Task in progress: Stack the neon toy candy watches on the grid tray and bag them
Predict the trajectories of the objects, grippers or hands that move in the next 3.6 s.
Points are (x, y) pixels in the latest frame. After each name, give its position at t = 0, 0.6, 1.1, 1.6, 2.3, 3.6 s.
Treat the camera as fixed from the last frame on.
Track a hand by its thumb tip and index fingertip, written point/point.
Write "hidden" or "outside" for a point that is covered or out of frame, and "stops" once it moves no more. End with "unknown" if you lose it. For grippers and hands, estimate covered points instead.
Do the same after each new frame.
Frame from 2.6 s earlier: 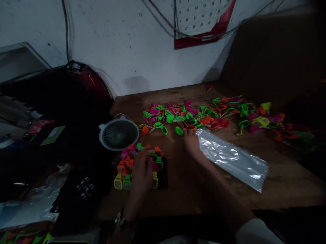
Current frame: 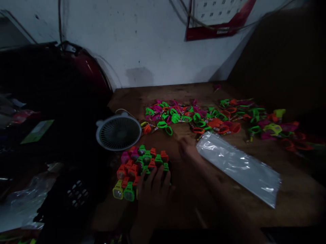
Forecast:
green toy candy watch: (169, 131) (176, 159) (174, 154) (182, 169) (168, 177) (169, 197)
green toy candy watch: (162, 125) (177, 147) (174, 143) (174, 143) (174, 143) (176, 175)
left hand: (171, 183)/(170, 172) (163, 197)/(159, 187) (154, 187)/(153, 188) (155, 187)/(153, 189) (172, 196)/(168, 185) (170, 200)/(173, 185)
right hand: (179, 141)/(171, 130) (184, 158)/(175, 152) (179, 151)/(173, 148) (176, 176)/(173, 175) (163, 188)/(159, 186) (168, 185)/(163, 176)

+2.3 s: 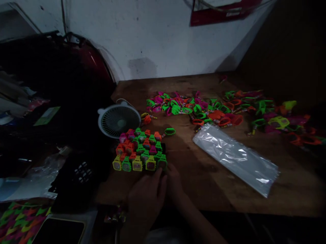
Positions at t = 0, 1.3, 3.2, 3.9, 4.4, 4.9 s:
green toy candy watch: (162, 163) (162, 175) stops
green toy candy watch: (170, 131) (170, 160) hidden (168, 159) stops
orange toy candy watch: (147, 120) (147, 120) (163, 117) (172, 148) (168, 148) (165, 149)
left hand: (163, 178)/(161, 168) (161, 181)/(165, 169) (165, 164)/(164, 153) (151, 156)/(153, 147) (160, 150)/(164, 144) (157, 154)/(169, 145)
right hand: (158, 173)/(155, 171) (162, 170)/(158, 162) (162, 126)/(162, 125) (162, 155)/(160, 152) (162, 156)/(157, 152) (161, 158)/(155, 154)

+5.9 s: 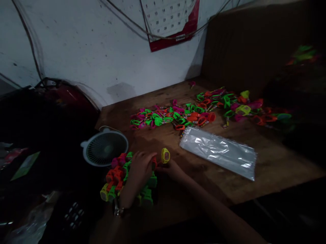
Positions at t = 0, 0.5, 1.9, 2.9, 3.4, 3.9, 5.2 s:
yellow toy candy watch: (166, 156) (161, 163) (152, 150) stops
orange toy candy watch: (179, 127) (179, 127) (163, 145) (160, 160) (158, 162) (153, 157) (153, 157)
green toy candy watch: hidden (186, 126) (186, 126) (186, 126) (186, 126) (185, 126) (158, 173)
left hand: (151, 159)/(157, 154) (149, 158)/(154, 154) (142, 152)/(142, 146) (147, 169)/(153, 158) (145, 173)/(154, 159) (149, 168)/(155, 156) (160, 167)/(153, 157)
right hand: (157, 169)/(156, 167) (157, 171)/(154, 170) (166, 141)/(161, 137) (157, 168)/(154, 167) (157, 173)/(152, 168) (174, 139)/(174, 139) (157, 179)/(153, 183)

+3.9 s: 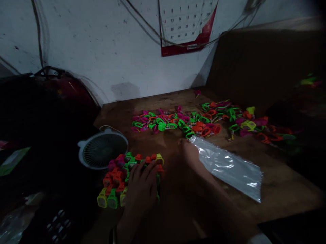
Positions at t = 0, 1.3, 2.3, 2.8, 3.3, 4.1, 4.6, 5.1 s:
grid tray of neon watches: (129, 182) (129, 182) outside outside stops
yellow toy candy watch: (159, 159) (159, 159) outside hidden hidden hidden hidden hidden
orange toy candy watch: (159, 169) (159, 169) outside hidden hidden hidden hidden hidden
green toy candy watch: (190, 135) (159, 184) hidden hidden hidden hidden hidden hidden
clear plastic bag: (227, 166) (227, 166) (223, 170) (192, 189) (115, 216) (152, 173) (162, 194) (172, 215)
left hand: (152, 179)/(159, 167) (164, 179)/(157, 167) outside/(176, 216) (161, 176)/(166, 167) (131, 189)/(135, 182) (113, 190)/(114, 176) unknown
right hand: (178, 148)/(178, 148) (158, 191)/(154, 196) (211, 165)/(209, 152) (181, 156)/(181, 131) (132, 234)/(133, 196) (174, 165)/(174, 154) unknown

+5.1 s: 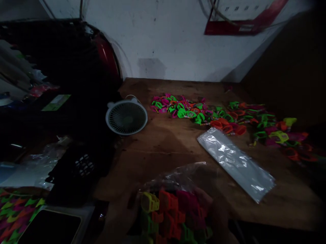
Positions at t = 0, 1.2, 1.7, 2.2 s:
grid tray of neon watches: (172, 218) (167, 235) (183, 238) (185, 231)
clear plastic bag: (176, 186) (169, 201) (183, 207) (186, 206)
left hand: (139, 192)/(140, 184) (126, 243)/(140, 225) (143, 243)/(151, 243) outside
right hand: (196, 190)/(190, 193) (197, 224)/(191, 224) unknown

